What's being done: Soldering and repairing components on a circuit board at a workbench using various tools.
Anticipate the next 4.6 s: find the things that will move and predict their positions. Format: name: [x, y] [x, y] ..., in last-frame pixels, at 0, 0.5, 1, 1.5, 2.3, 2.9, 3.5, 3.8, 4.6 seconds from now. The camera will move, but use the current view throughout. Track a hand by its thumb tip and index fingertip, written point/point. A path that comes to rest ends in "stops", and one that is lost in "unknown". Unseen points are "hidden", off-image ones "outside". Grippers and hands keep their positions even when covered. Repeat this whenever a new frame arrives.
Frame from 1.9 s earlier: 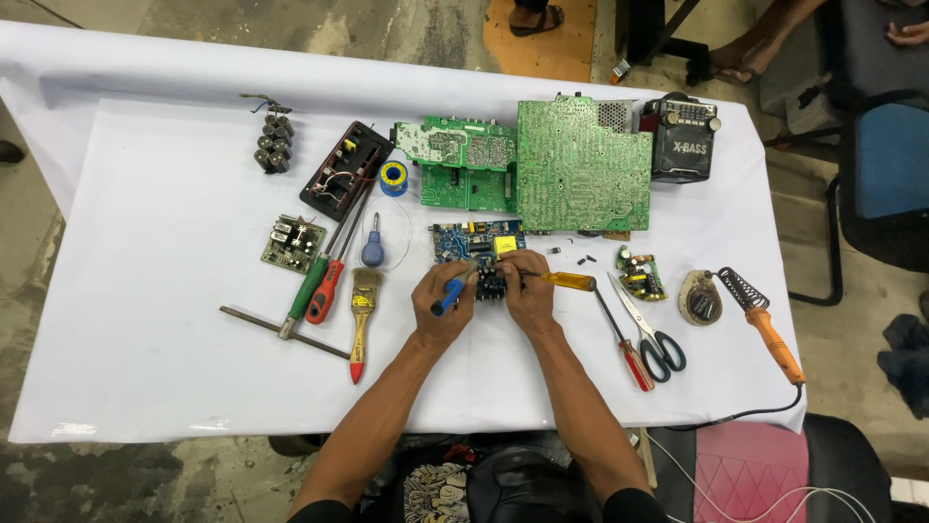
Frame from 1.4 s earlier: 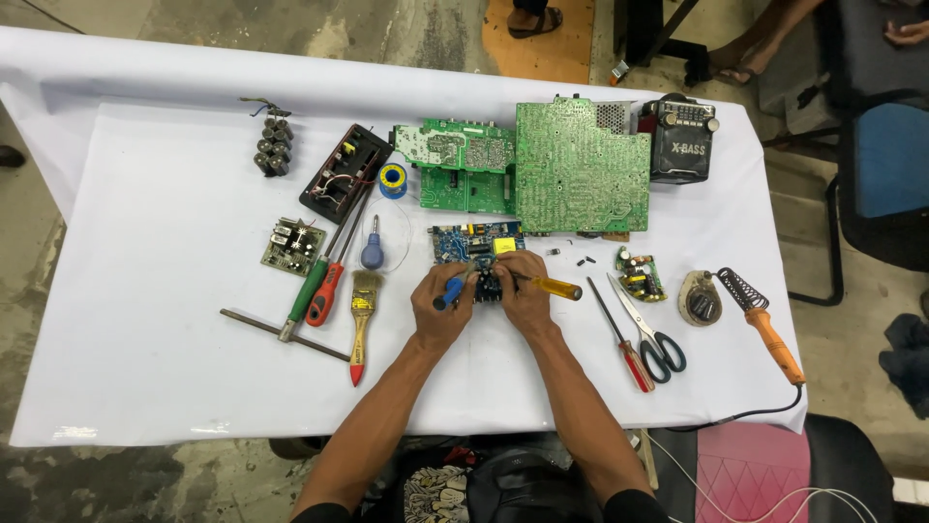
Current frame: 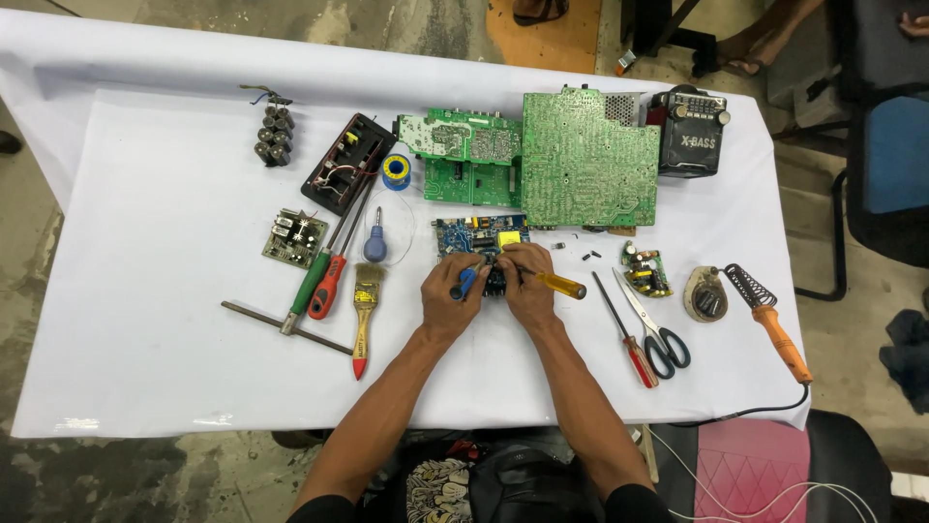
blue-handled screwdriver: [466, 279] [465, 279] [467, 279] [467, 295] [479, 292] stops
yellow-handled screwdriver: [553, 280] [561, 279] [561, 281] [577, 283] [581, 291] [590, 288] [579, 287] [570, 289] [568, 291]
left hand: [487, 265]/[480, 261] [489, 267]/[483, 262] [489, 267]/[483, 262] [496, 276]/[488, 271] [503, 282]/[497, 276] stops
right hand: [501, 257]/[499, 261] [507, 257]/[503, 264] [508, 258]/[503, 265] [527, 261]/[518, 271] [530, 266]/[522, 274] [537, 263]/[528, 270] [533, 259]/[526, 265] [530, 260]/[524, 268] [524, 265]/[519, 274]

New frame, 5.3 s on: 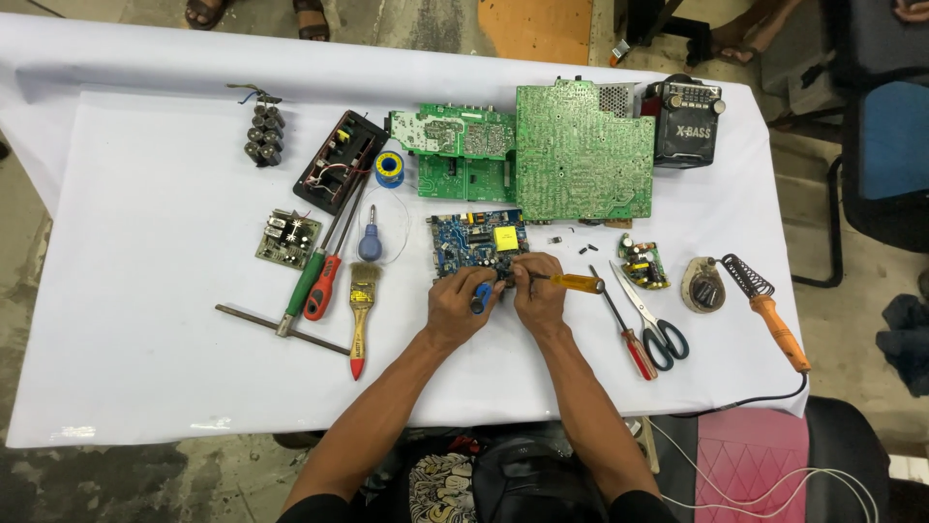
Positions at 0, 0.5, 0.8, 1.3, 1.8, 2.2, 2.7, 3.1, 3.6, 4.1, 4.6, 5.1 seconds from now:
blue-handled screwdriver: [482, 293] [480, 301] [480, 297] [476, 296] [478, 298] [478, 292] [479, 294] [480, 292] [481, 292] [455, 281] stops
yellow-handled screwdriver: [568, 280] [569, 287] [560, 291] [563, 287] [570, 284] [564, 286] [565, 283] [573, 286] [577, 283] [543, 262] stops
left hand: [502, 284]/[496, 275] [504, 284]/[499, 277] [501, 284]/[497, 275] [501, 280]/[494, 274] [502, 281]/[494, 274] [498, 280]/[491, 274] [498, 280]/[493, 273] [499, 280]/[492, 274] [501, 281]/[493, 277] [476, 263]/[469, 258] stops
right hand: [519, 262]/[515, 271] [519, 265]/[514, 273] [514, 264]/[509, 272] [519, 262]/[514, 271] [523, 261]/[516, 270] [521, 261]/[515, 270] [520, 261]/[514, 270] [520, 262]/[513, 269] [523, 260]/[515, 268] [499, 245]/[497, 250] stops

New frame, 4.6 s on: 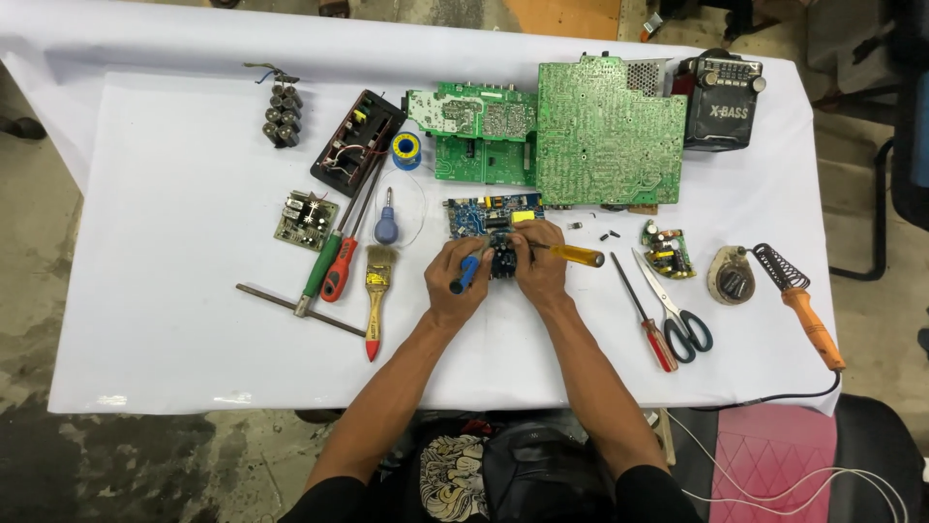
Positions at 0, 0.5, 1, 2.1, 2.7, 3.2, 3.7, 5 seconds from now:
blue-handled screwdriver: [467, 270] [468, 265] [470, 262] [457, 265] [453, 254] stops
yellow-handled screwdriver: [566, 251] [565, 248] [559, 258] [578, 246] [547, 237] [554, 240] [551, 237] [562, 228]
left hand: [492, 248]/[484, 244] [490, 245]/[482, 242] [491, 245]/[482, 240] [481, 242]/[474, 236] [476, 235]/[470, 227] stops
right hand: [514, 232]/[511, 239] [515, 233]/[513, 241] [513, 233]/[510, 240] [521, 231]/[518, 238] [494, 217]/[495, 221] [499, 221]/[494, 220] [503, 222]/[491, 216] [506, 214]/[497, 213]

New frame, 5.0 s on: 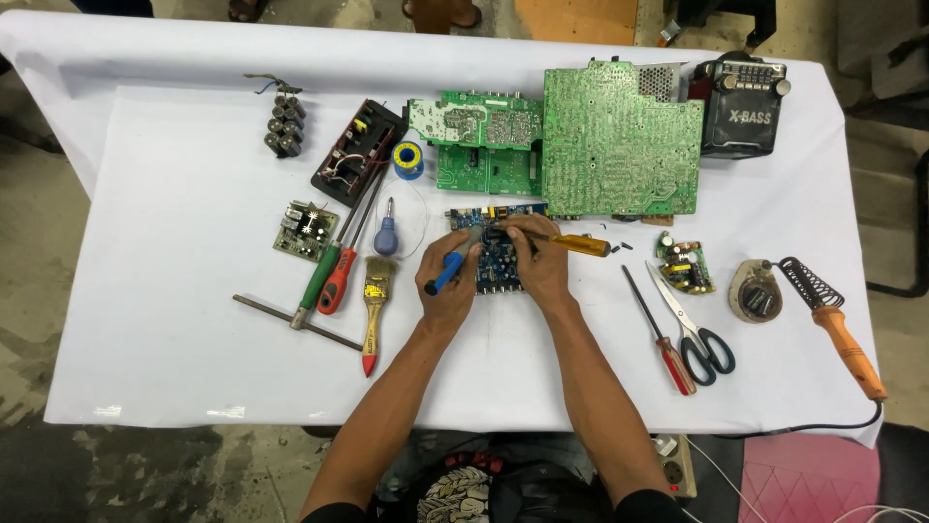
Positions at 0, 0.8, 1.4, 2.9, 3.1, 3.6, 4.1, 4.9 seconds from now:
right hand: [510, 227]/[501, 226] [512, 225]/[506, 225] [515, 226]/[506, 229] [529, 220]/[521, 225] stops

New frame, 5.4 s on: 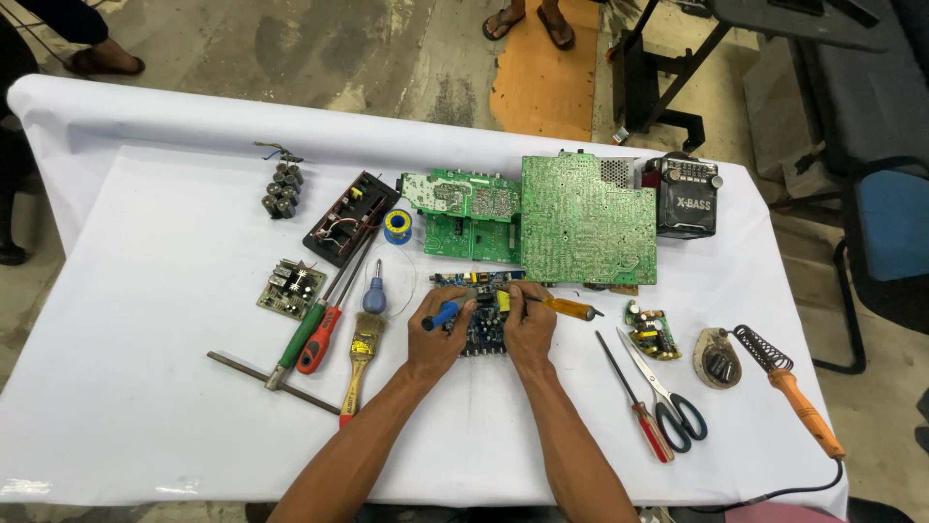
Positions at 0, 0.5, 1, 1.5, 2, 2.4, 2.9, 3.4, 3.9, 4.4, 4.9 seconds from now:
yellow-handled screwdriver: [559, 305] [556, 306] [563, 303] [563, 305] [557, 305] [556, 310] [557, 307] [557, 306] [560, 308] [541, 312] [538, 318]
right hand: [516, 284]/[507, 291] [514, 286]/[505, 292] [513, 284]/[503, 290] [504, 287]/[500, 290] [499, 287]/[495, 289] [502, 285]/[496, 288] [501, 287]/[495, 290] [500, 286]/[494, 289] [496, 290]/[493, 292] [484, 296]/[480, 296] [487, 294]/[481, 293]

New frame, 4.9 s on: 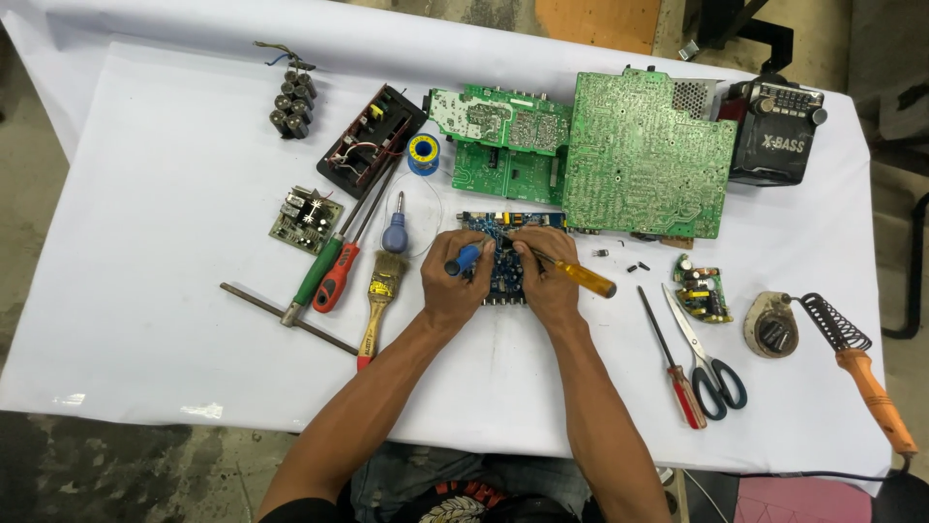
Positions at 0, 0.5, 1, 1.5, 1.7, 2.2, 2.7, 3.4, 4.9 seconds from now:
yellow-handled screwdriver: [575, 272] [576, 270] [593, 251] [590, 242] [585, 260] [594, 260] [603, 259] stops
right hand: [519, 240]/[512, 238] [520, 239]/[512, 241] [527, 238]/[520, 247] [526, 239]/[518, 248] [523, 240]/[517, 245] [527, 238]/[519, 241] [549, 231]/[541, 234] stops

